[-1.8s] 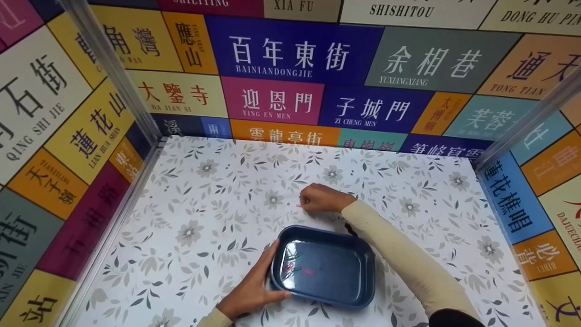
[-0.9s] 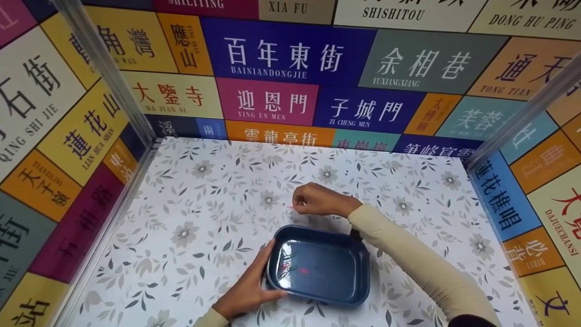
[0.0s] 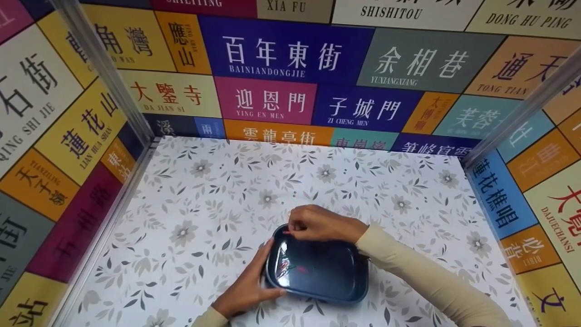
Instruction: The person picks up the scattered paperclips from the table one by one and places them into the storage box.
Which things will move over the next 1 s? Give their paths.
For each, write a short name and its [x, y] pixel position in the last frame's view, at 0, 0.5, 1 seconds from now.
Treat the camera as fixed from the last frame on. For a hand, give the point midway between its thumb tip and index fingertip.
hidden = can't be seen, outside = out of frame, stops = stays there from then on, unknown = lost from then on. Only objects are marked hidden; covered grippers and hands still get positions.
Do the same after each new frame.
red paperclip: [287, 233] [290, 252] [290, 260]
right hand: [298, 228] [301, 246] [302, 254]

